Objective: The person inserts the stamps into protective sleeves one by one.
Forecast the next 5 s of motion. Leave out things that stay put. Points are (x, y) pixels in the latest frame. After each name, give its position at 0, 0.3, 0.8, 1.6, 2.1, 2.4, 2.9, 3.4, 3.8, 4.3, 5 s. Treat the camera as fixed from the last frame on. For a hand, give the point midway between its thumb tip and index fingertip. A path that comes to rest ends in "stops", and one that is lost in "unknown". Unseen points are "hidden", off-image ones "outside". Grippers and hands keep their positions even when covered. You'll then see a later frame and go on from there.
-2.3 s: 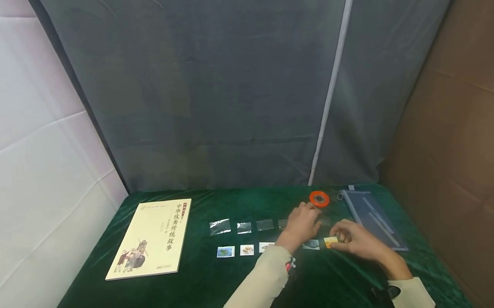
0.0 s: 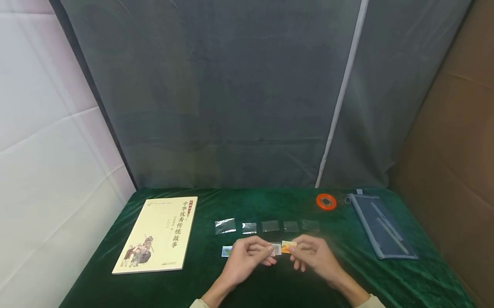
yellow-orange stamp: (289, 247) (290, 245) (289, 247) (288, 249) (290, 243) (289, 246) (285, 250) (285, 252) (283, 255) stops
right hand: (278, 246) (282, 248) (281, 251) (280, 252) (282, 249) (280, 250) (279, 255) (277, 255) (276, 257) (277, 252) (277, 252)

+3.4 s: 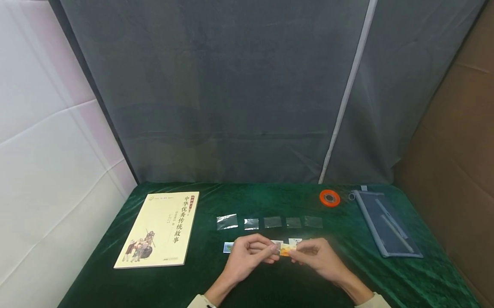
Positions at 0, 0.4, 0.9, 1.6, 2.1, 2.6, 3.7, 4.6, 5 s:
yellow-orange stamp: (287, 250) (285, 252) (283, 251) (282, 252) (281, 254) (282, 255) (290, 260) (339, 247) (344, 245)
clear plastic sleeve: (278, 248) (279, 251) (279, 250) (280, 252) (281, 254) (281, 255) (289, 259) (338, 246) (342, 245)
left hand: (264, 247) (267, 251) (266, 248) (266, 250) (268, 251) (268, 252) (275, 255) (298, 222) (302, 217)
right hand: (279, 252) (278, 254) (280, 250) (279, 249) (278, 251) (278, 252) (279, 252) (326, 240) (327, 238)

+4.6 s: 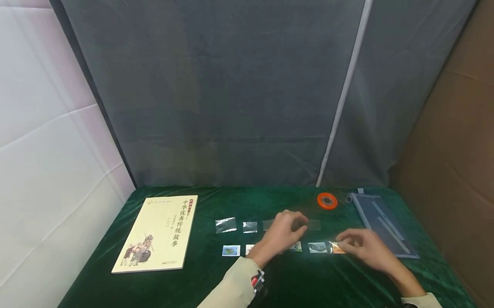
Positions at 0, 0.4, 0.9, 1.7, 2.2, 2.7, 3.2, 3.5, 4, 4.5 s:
grey-blue landscape stamp: (317, 247) (317, 247) (317, 247) (318, 249) (317, 248) (304, 248) (289, 251) (288, 248) stops
clear plastic sleeve: (313, 225) (313, 225) (313, 225) (312, 225) (311, 226) (294, 238) (273, 244) (268, 249) stops
left hand: (296, 224) (300, 220) (301, 221) (300, 221) (298, 224) (283, 235) (264, 247) (261, 250) stops
right hand: (324, 241) (325, 240) (309, 242) (309, 247) (308, 246) (294, 249) (275, 251) (278, 248) stops

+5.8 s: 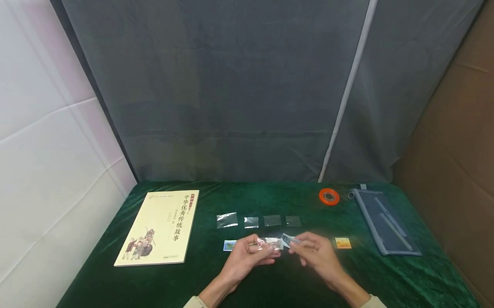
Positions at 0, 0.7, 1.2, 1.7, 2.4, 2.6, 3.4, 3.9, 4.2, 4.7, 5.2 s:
grey-blue landscape stamp: (290, 241) (290, 244) (290, 243) (290, 244) (284, 253) (285, 254) (286, 257) stops
left hand: (260, 245) (263, 245) (263, 245) (264, 245) (264, 247) (265, 249) (266, 252) (266, 252) (266, 253) stops
right hand: (280, 243) (279, 243) (279, 244) (279, 244) (276, 254) (276, 256) (277, 259) (276, 254) stops

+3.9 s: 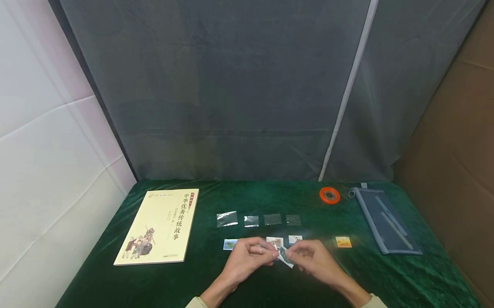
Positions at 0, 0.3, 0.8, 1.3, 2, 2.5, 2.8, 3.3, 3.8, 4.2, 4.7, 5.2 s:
grey-blue landscape stamp: (286, 257) (286, 259) (285, 257) (285, 259) (281, 251) (280, 247) (279, 248) (279, 249) (280, 254) (286, 258) (310, 242) (320, 244)
clear plastic sleeve: (271, 250) (273, 251) (273, 252) (273, 252) (271, 250) (275, 248) (276, 249) (277, 249) (279, 254) (285, 258) (309, 243) (319, 243)
left hand: (266, 251) (266, 252) (267, 253) (267, 255) (264, 250) (267, 250) (267, 253) (267, 253) (269, 258) (274, 257) (294, 236) (303, 235)
right hand: (276, 254) (276, 255) (275, 254) (276, 253) (276, 251) (277, 246) (276, 249) (277, 250) (275, 249) (277, 251) (299, 236) (309, 235)

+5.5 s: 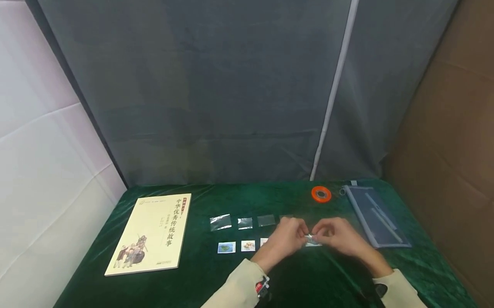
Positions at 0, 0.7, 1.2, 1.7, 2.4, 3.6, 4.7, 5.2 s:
white and blue stamp: (289, 239) (289, 239) (289, 239) (291, 242) (291, 233) (283, 245) stops
clear plastic sleeve: (287, 219) (287, 219) (287, 219) (287, 220) (280, 223) (268, 247) stops
left hand: (296, 235) (285, 225) (274, 214) (275, 217) (270, 218) (254, 246) stops
right hand: (301, 235) (299, 232) (279, 238) (279, 241) (279, 233) (271, 245) (273, 250) (272, 250)

